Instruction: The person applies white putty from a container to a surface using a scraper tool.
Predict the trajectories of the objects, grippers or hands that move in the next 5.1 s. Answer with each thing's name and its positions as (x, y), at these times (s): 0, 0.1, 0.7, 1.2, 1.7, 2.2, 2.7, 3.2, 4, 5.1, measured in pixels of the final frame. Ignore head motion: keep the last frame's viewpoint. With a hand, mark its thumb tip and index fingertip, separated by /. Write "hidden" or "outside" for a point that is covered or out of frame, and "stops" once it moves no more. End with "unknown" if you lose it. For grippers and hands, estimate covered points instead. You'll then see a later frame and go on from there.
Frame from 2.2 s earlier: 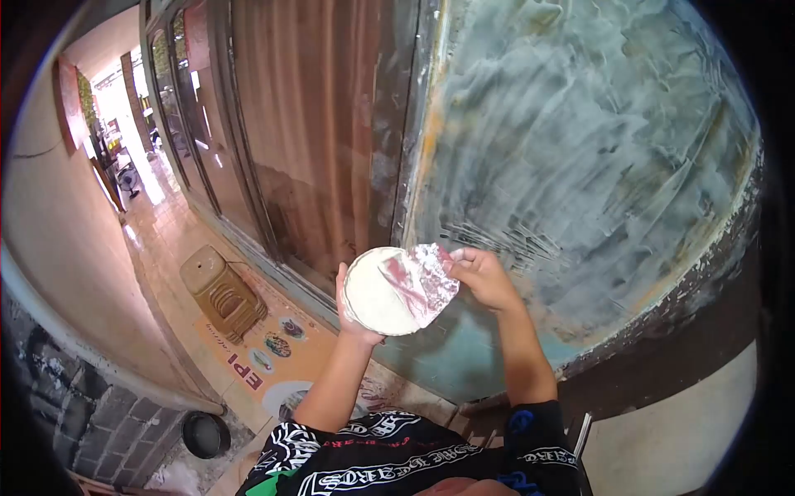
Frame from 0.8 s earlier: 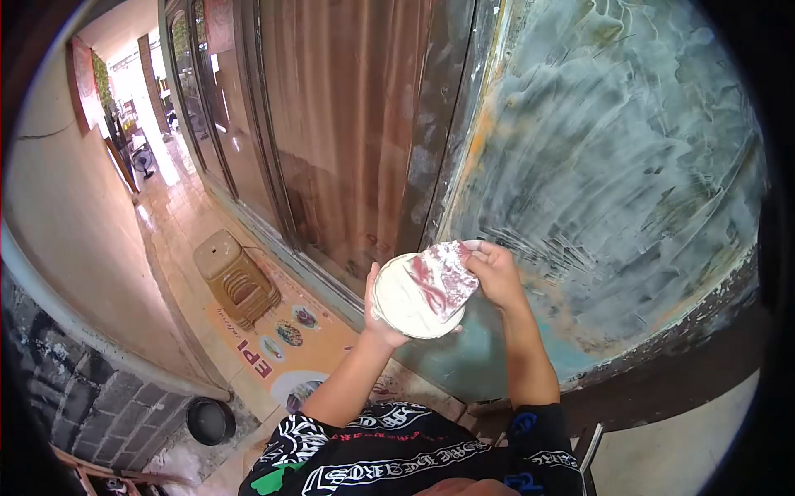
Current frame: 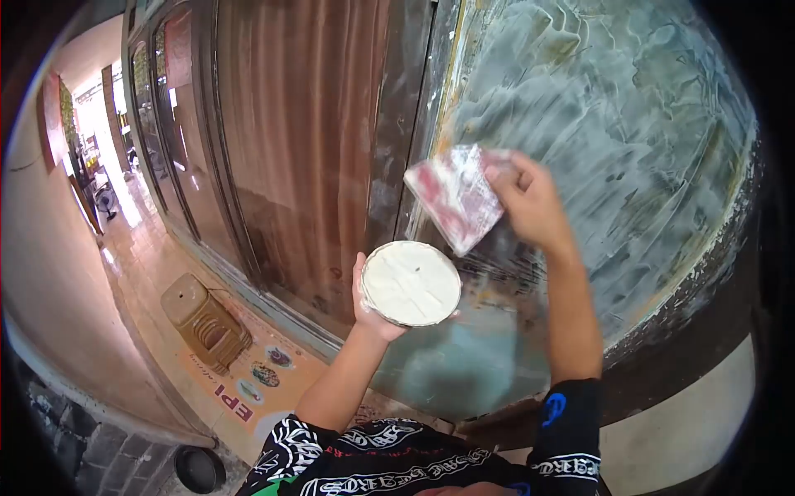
round container of white putty: (411, 284) (413, 276) (401, 244) (384, 247) (375, 246) (360, 249) (356, 254) (347, 255) (344, 259) (318, 310)
red plastic putty scraper: (457, 196) (480, 134) (510, 18) (503, 38) (508, 22) (527, 10) (479, 99) (457, 211) (482, 148) (449, 274)
left hand: (362, 254)/(418, 242) (360, 247)/(422, 235) (342, 215)/(404, 200) (330, 222)/(387, 208) (325, 219)/(384, 207) (309, 227)/(363, 212) (302, 233)/(354, 215) (290, 239)/(346, 218) (291, 239)/(343, 223) (268, 297)/(312, 277)
right hand: (488, 177)/(483, 169) (514, 111)/(511, 104) outside (515, 13)/(515, 6) outside outside (508, 81)/(505, 74) (479, 211)/(480, 206) (504, 146)/(508, 141) (469, 275)/(473, 272)

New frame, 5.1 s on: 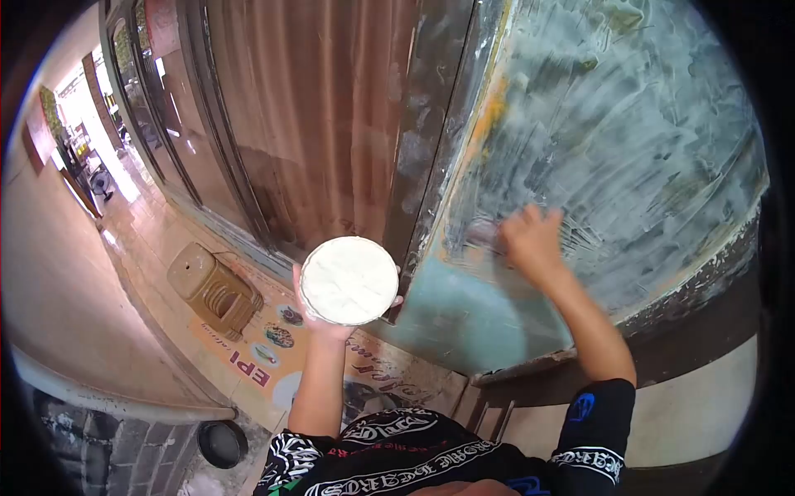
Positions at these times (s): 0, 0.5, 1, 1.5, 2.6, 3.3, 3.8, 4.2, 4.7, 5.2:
round container of white putty: (349, 280) (359, 285) (371, 286) (395, 287) (434, 281) (443, 270) (421, 268) (407, 270) (382, 274) (370, 274)
red plastic putty scraper: (486, 234) (471, 273) (544, 186) (606, 147) (600, 218) (672, 188) (622, 157) (549, 213) (584, 96) (628, 22)
left hand: (291, 269)/(340, 243) (306, 277)/(356, 252) (309, 278)/(355, 245) (330, 277)/(384, 243) (379, 261)/(433, 237) (388, 249)/(440, 227) (366, 251)/(415, 226) (347, 257)/(401, 229) (324, 266)/(375, 233) (311, 265)/(363, 231)
right hand: (506, 236)/(511, 233) (488, 273)/(491, 269) (571, 197)/(574, 192) (625, 160)/(630, 157) (624, 220)/(625, 216) (687, 205)/(690, 200) (650, 155)/(654, 153) (570, 209)/(573, 201) (615, 97)/(616, 91) (652, 27)/(652, 26)

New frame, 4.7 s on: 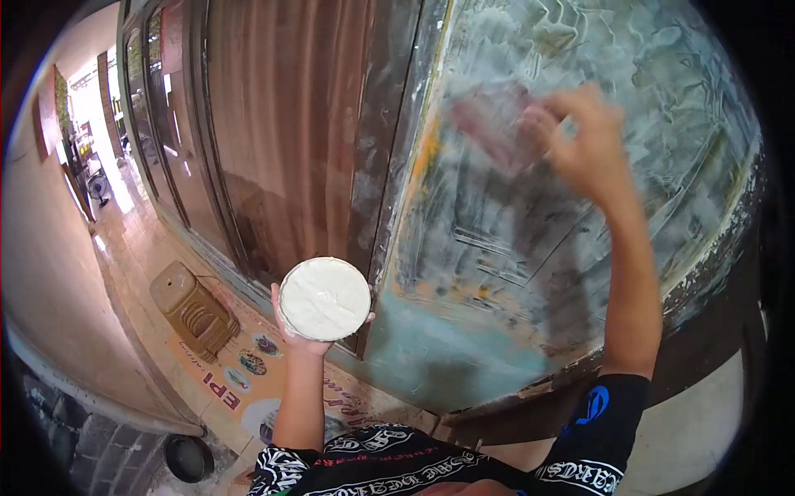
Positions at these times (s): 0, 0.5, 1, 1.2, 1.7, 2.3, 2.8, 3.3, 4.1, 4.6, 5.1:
round container of white putty: (324, 299) (314, 298) (314, 298) (311, 302) (317, 305) (341, 305) (378, 305) (366, 317) (330, 338) (350, 347) (396, 350)
red plastic putty scraper: (499, 125) (556, 43) (542, 53) (556, 51) (629, 53) (674, 88) (603, 105) (431, 296) (357, 329) (379, 337) (439, 295)
left hand: (274, 286)/(321, 262) (263, 285)/(311, 259) (263, 285)/(306, 261) (258, 289)/(307, 263) (264, 290)/(315, 265) (286, 288)/(337, 265) (329, 283)/(378, 265) (312, 297)/(360, 278) (283, 313)/(328, 301) (308, 319)/(356, 312) (350, 330)/(398, 315)
right hand: (531, 121)/(536, 115) (579, 41)/(584, 42) (571, 38)/(572, 36) (590, 46)/(587, 50) (649, 61)/(649, 60) (692, 99)/(688, 99) (632, 101)/(636, 99) (456, 285)/(455, 284) (380, 314)/(379, 316) (403, 326)/(401, 326) (461, 294)/(460, 293)

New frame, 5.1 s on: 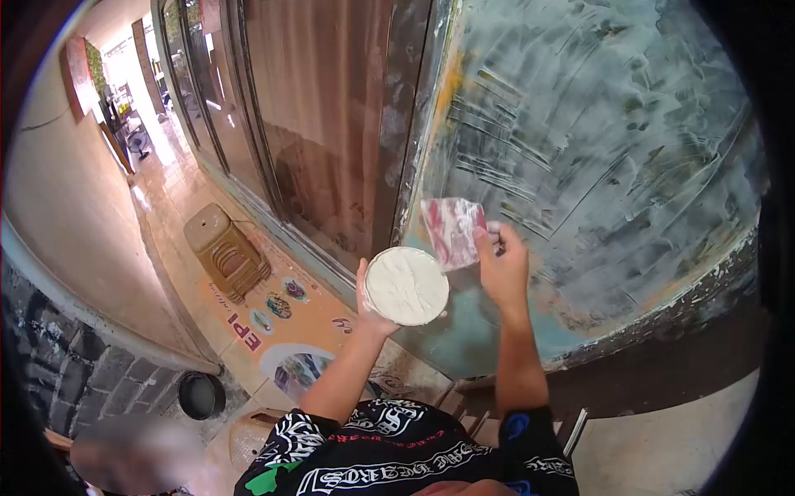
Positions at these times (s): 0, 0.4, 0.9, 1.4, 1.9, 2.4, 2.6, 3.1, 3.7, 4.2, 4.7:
round container of white putty: (406, 286) (406, 290) (395, 285) (391, 287) (391, 291) (386, 294) (386, 295) (377, 300) (382, 296) stops
red plastic putty scraper: (455, 232) (494, 148) (469, 175) (491, 143) (503, 123) (515, 107) (451, 206) (480, 151) (525, 126) (586, 108) (587, 139)
left hand: (362, 260)/(413, 250) (360, 266)/(411, 254) (348, 266)/(392, 252) (344, 269)/(391, 253) (343, 275)/(386, 256) (338, 279)/(384, 257) (337, 280)/(383, 259) (329, 286)/(378, 265) unknown
right hand: (478, 233)/(478, 233) (507, 149)/(517, 147) (490, 165)/(494, 160) (512, 130)/(520, 127) (518, 117)/(526, 115) (527, 102)/(534, 101) (469, 200)/(474, 194) (497, 147)/(505, 146) (550, 122)/(555, 120) (603, 119)/(609, 119) (614, 144)/(619, 144)

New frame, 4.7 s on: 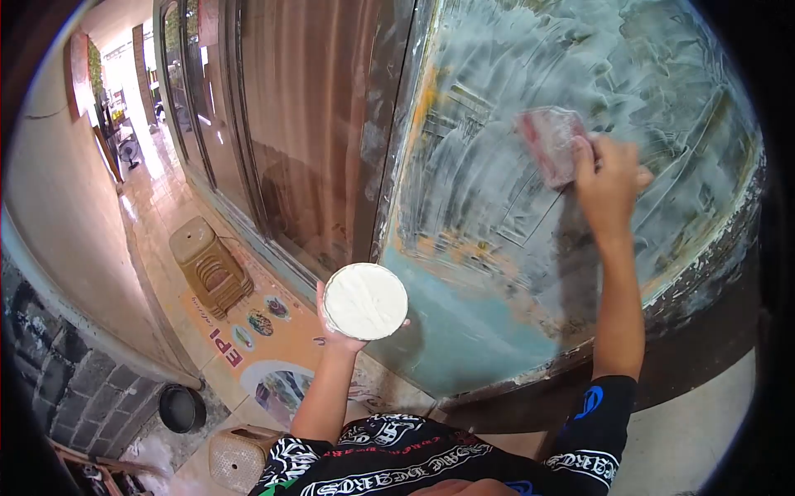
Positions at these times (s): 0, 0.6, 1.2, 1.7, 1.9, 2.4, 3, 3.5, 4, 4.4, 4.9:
round container of white putty: (365, 301) (367, 300) (375, 295) (372, 296) (371, 297) (356, 293) (338, 260) (324, 242) (317, 238) (312, 237) (306, 235)
red plastic putty scraper: (554, 144) (596, 142) (619, 150) (541, 188) (569, 152) (557, 106) (514, 102) (456, 164) (433, 199) (452, 109) (490, 68)
right hand: (580, 146)/(585, 146) (625, 148)/(629, 146) (637, 162)/(643, 161) (563, 186)/(570, 185) (596, 160)/(601, 153) (584, 102)/(592, 103) (537, 92)/(547, 91) (477, 159)/(482, 158) (444, 200)/(452, 195) (479, 106)/(483, 100) (515, 65)/(522, 64)

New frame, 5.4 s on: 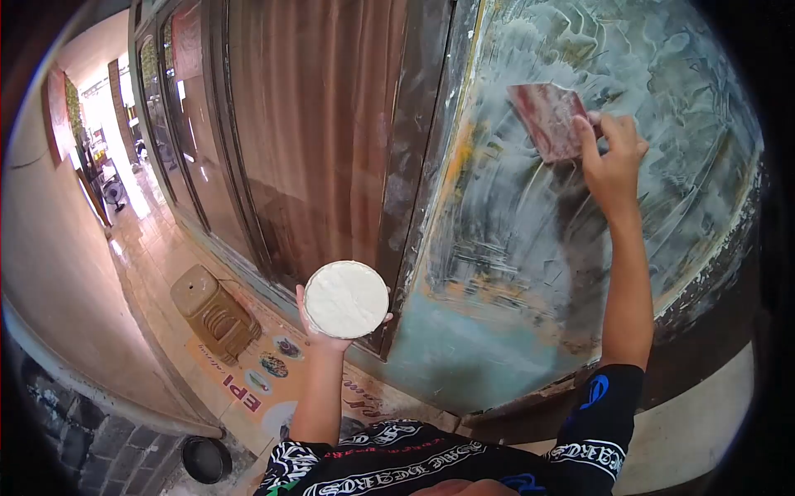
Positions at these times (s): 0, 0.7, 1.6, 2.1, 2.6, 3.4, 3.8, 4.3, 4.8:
round container of white putty: (347, 299) (353, 304) (358, 318) (365, 329) (395, 345) (418, 347) (431, 344) (440, 363) (429, 369)
red plastic putty scraper: (550, 120) (508, 202) (467, 254) (481, 302) (559, 219) (544, 269) (699, 161) (463, 332) (436, 318)
left hand: (298, 286)/(347, 264) (305, 289)/(354, 269) (305, 303)/(356, 281) (315, 317)/(364, 292) (346, 335)/(393, 309) (370, 338)/(415, 311) (384, 333)/(428, 309) (394, 341)/(437, 323) (385, 342)/(429, 333)
right hand: (578, 124)/(582, 119) (536, 203)/(539, 196) (481, 252)/(491, 249) (499, 299)/(503, 297) (580, 227)/(583, 219) (561, 267)/(565, 263) (719, 175)/(717, 170) (484, 312)/(476, 318) (458, 303)/(452, 307)

